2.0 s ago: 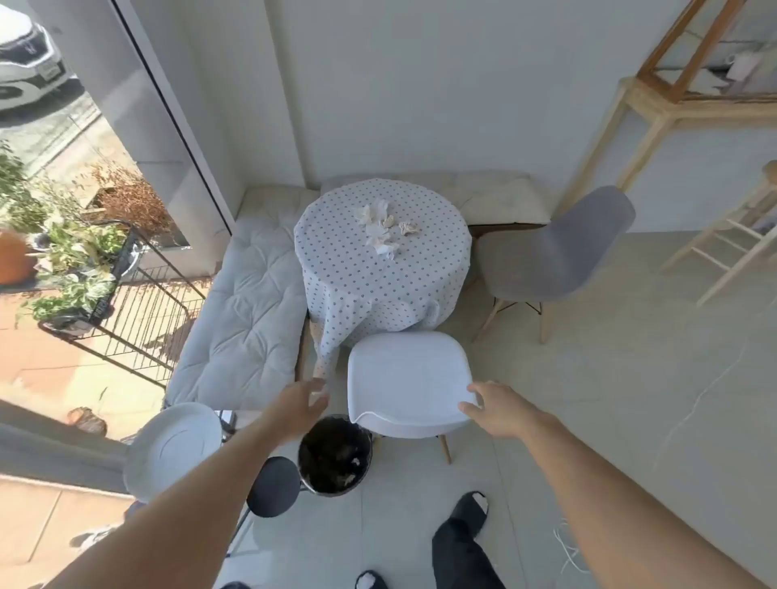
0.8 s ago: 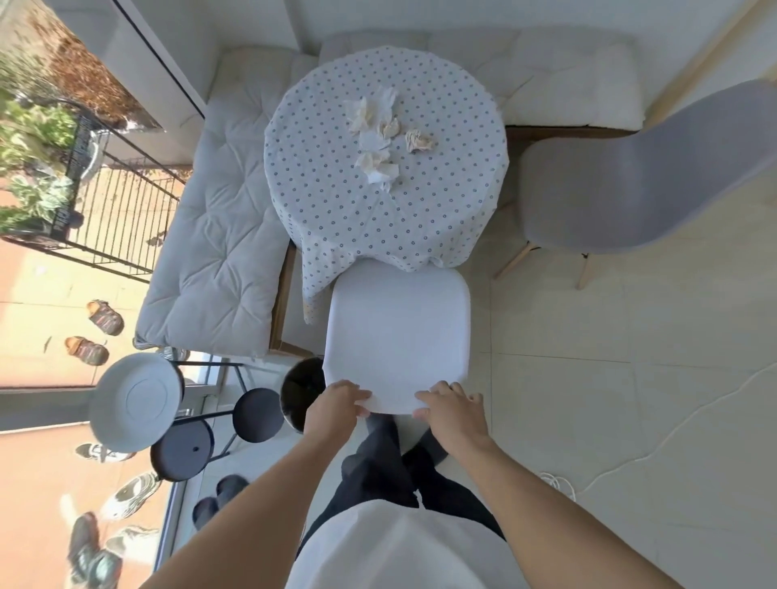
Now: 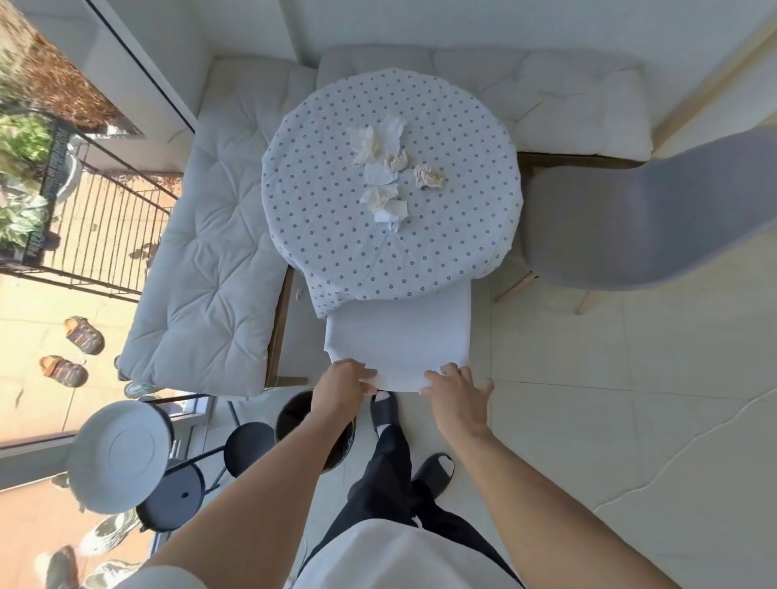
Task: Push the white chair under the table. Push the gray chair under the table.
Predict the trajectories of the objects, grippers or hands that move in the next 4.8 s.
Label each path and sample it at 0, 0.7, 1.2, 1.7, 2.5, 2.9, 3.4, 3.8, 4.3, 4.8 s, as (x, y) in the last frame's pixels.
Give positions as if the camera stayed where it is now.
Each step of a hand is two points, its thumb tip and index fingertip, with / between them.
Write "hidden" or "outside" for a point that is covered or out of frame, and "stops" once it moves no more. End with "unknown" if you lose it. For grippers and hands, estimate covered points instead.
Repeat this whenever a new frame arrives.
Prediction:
white chair: (398, 338) (397, 333) (417, 345) stops
left hand: (365, 384)/(374, 368) (374, 368)/(378, 355) (424, 319)/(413, 333) (559, 297)/(527, 315) (761, 314)/(727, 331) outside/(776, 287) outside outside outside outside
right hand: (436, 388)/(428, 382) (433, 377)/(429, 360) (532, 364)/(549, 356) (698, 396)/(714, 386) outside outside outside outside outside outside

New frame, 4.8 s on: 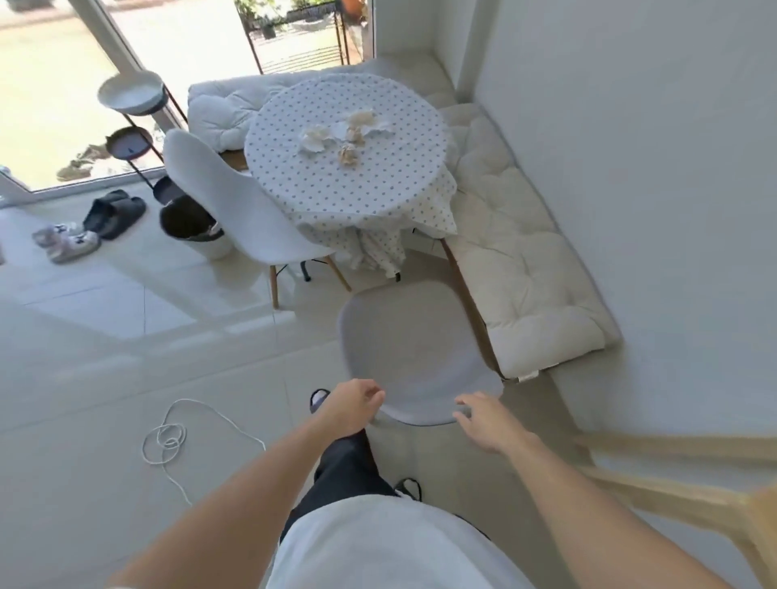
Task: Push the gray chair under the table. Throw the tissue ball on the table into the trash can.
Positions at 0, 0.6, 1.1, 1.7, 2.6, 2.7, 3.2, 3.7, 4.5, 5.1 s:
gray chair: (415, 352) (416, 351) (415, 326) (395, 276) (397, 250) (397, 246) stops
left hand: (380, 392)/(378, 403) (418, 417)/(426, 404) (399, 372)/(417, 361) (384, 307)/(387, 306) (384, 263)/(387, 257) (381, 258)/(385, 255) (383, 248)/(380, 245) (335, 229)/(332, 233) (99, 209)/(107, 211) (46, 156)/(55, 159)
right hand: (459, 411)/(460, 403) (456, 410)/(471, 395) (445, 370)/(462, 359) (415, 302)/(433, 297) (414, 259)/(432, 261) (412, 252)/(429, 254) (410, 246)/(424, 249) (393, 211)/(405, 211) (245, 171)/(261, 162) (196, 127)/(211, 126)

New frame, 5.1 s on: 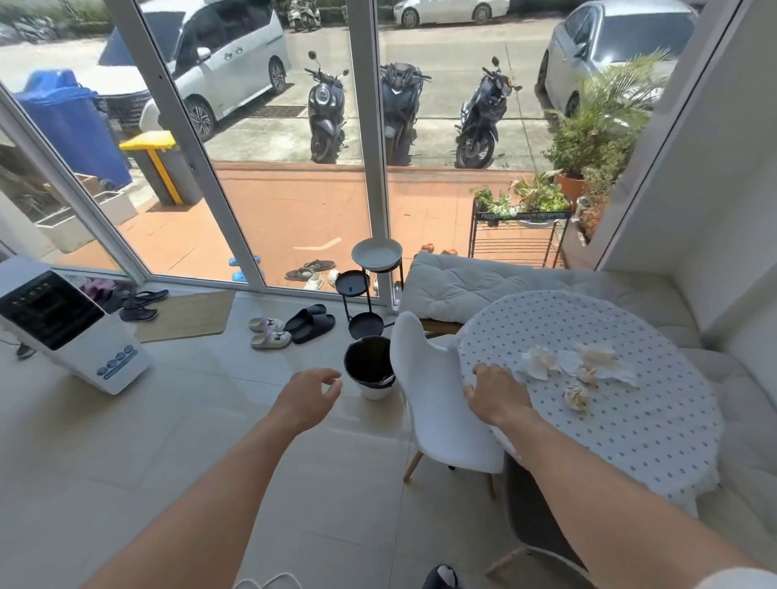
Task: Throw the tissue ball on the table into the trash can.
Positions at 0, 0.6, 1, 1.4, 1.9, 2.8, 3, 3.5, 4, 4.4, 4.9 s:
larger crumpled tissue ball: (577, 398) (577, 398) (577, 398) (577, 398) (577, 398) (568, 400) (564, 407) (561, 404) (536, 375) (513, 372) (481, 350)
beige stained tissue scrap: (541, 357) (541, 357) (541, 357) (541, 357) (541, 357) (546, 360) (541, 368) (528, 348) (514, 311) (502, 310) (457, 294)
flat white folded tissue: (534, 369) (534, 369) (534, 369) (534, 369) (534, 369) (523, 381) (518, 388) (521, 378) (511, 344) (500, 348) (504, 342)
left hand: (339, 381)/(339, 376) (367, 297)/(371, 299) (393, 258)/(398, 262) (439, 257)/(443, 263) (501, 291)/(504, 297) (542, 359)/(556, 344) (542, 356)/(548, 354) (533, 327)/(532, 330) (511, 287)/(513, 292) (497, 286)/(499, 292) (445, 271)/(446, 275)
right hand: (469, 382)/(478, 375) (481, 338)/(490, 336) (495, 330)/(504, 338) (506, 349)/(520, 361) (547, 375)/(563, 389) (567, 383)/(585, 381) (565, 392)/(577, 383) (566, 382)/(571, 373) (521, 342)/(531, 333) (496, 336)/(505, 326) (459, 316)/(468, 307)

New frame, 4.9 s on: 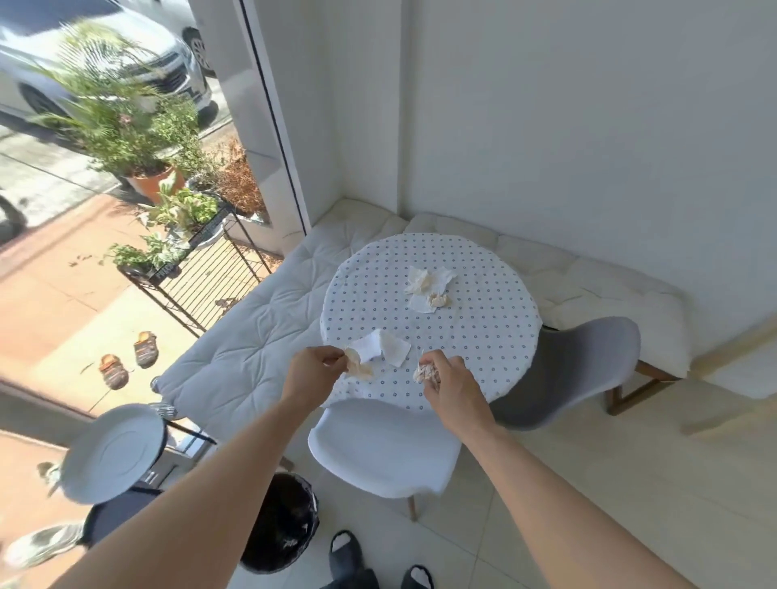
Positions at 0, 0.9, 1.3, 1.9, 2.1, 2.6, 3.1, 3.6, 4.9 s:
larger crumpled tissue ball: (426, 374) (299, 433) (285, 500) (307, 543) (311, 552) (295, 534) stops
beige stained tissue scrap: (357, 366) (227, 455) (210, 511) (248, 547) (262, 558) (278, 534) stops
left hand: (343, 364)/(351, 366) (149, 464)/(156, 463) (121, 515)/(126, 518) (186, 529)/(192, 531) (205, 538)/(212, 540) (226, 533)/(224, 529) (184, 538)/(187, 537) (146, 523)/(161, 516) (351, 328)/(353, 333)
right hand: (429, 379)/(423, 363) (245, 455)/(240, 439) (212, 518)/(209, 498) (250, 531)/(246, 518) (259, 536)/(257, 522) (255, 532)/(270, 508) (235, 528)/(250, 509) (219, 533)/(239, 510) (420, 328)/(432, 318)

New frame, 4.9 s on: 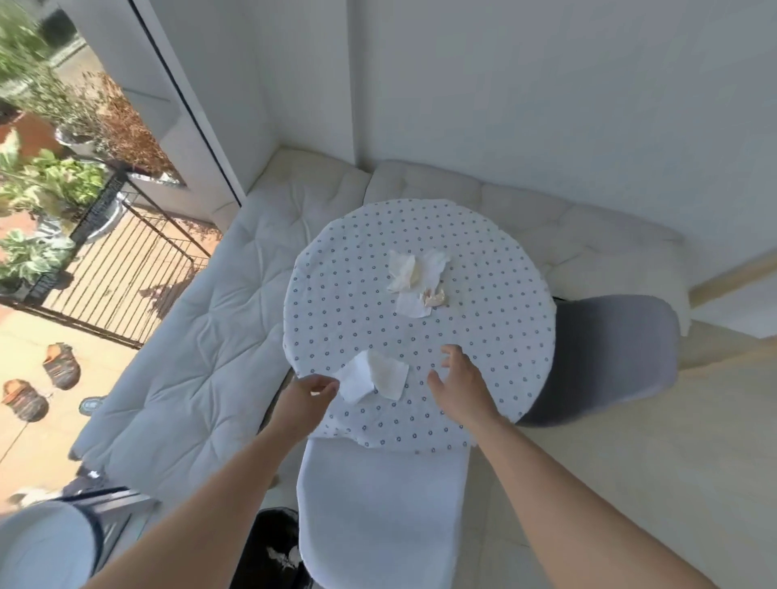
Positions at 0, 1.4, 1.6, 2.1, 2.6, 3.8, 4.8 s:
flat white folded tissue: (371, 375) (342, 383) (321, 398) (236, 473) (219, 554) (291, 547) (291, 547)
small crumpled tissue ball: (433, 298) (432, 329) (411, 372) (269, 537) outside outside hidden
left hand: (336, 383)/(339, 386) (329, 383)/(323, 385) (286, 420)/(280, 423) (111, 583)/(106, 587) outside outside outside
right hand: (432, 370)/(443, 348) (441, 339)/(442, 333) (420, 384)/(422, 377) (265, 560)/(272, 551) outside outside outside

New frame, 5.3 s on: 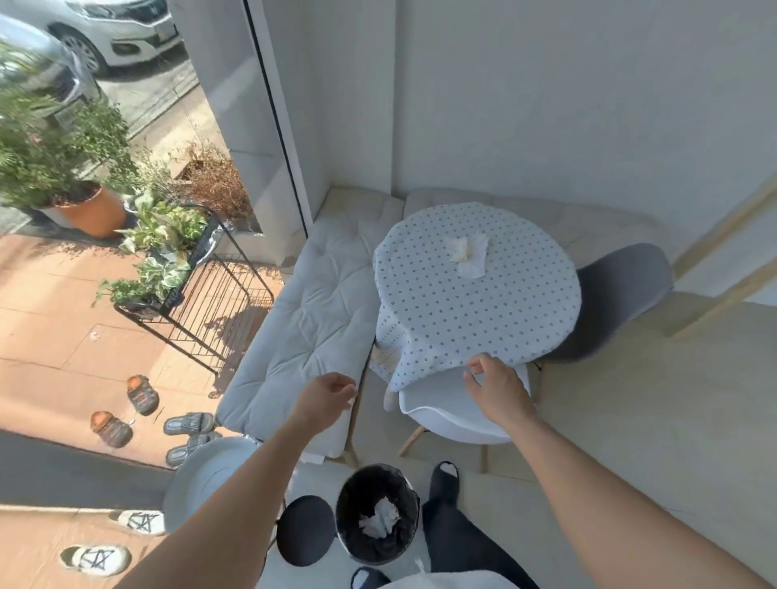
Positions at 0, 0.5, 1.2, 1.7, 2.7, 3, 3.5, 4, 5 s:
cream crumpled tissue: (458, 250) (458, 250) (458, 250) (458, 248) (446, 277) (427, 308) (385, 406) (369, 468) (362, 509)
long white tissue: (475, 256) (475, 256) (475, 256) (474, 255) (481, 286) (461, 322) (427, 416) (405, 481) (386, 521)
left hand: (351, 389)/(353, 388) (406, 321)/(408, 322) (462, 247)/(453, 243) (461, 257)/(461, 255) (432, 284)/(429, 285) (401, 328)/(403, 325) (361, 409)/(372, 385) (349, 477)/(359, 471) (346, 524)/(355, 517)
right hand: (470, 371)/(471, 368) (496, 301)/(500, 297) (480, 265)/(493, 250) (476, 262)/(475, 254) (492, 289)/(490, 288) (474, 330)/(474, 328) (444, 421)/(442, 417) (420, 481)/(418, 477) (395, 516)/(395, 516)

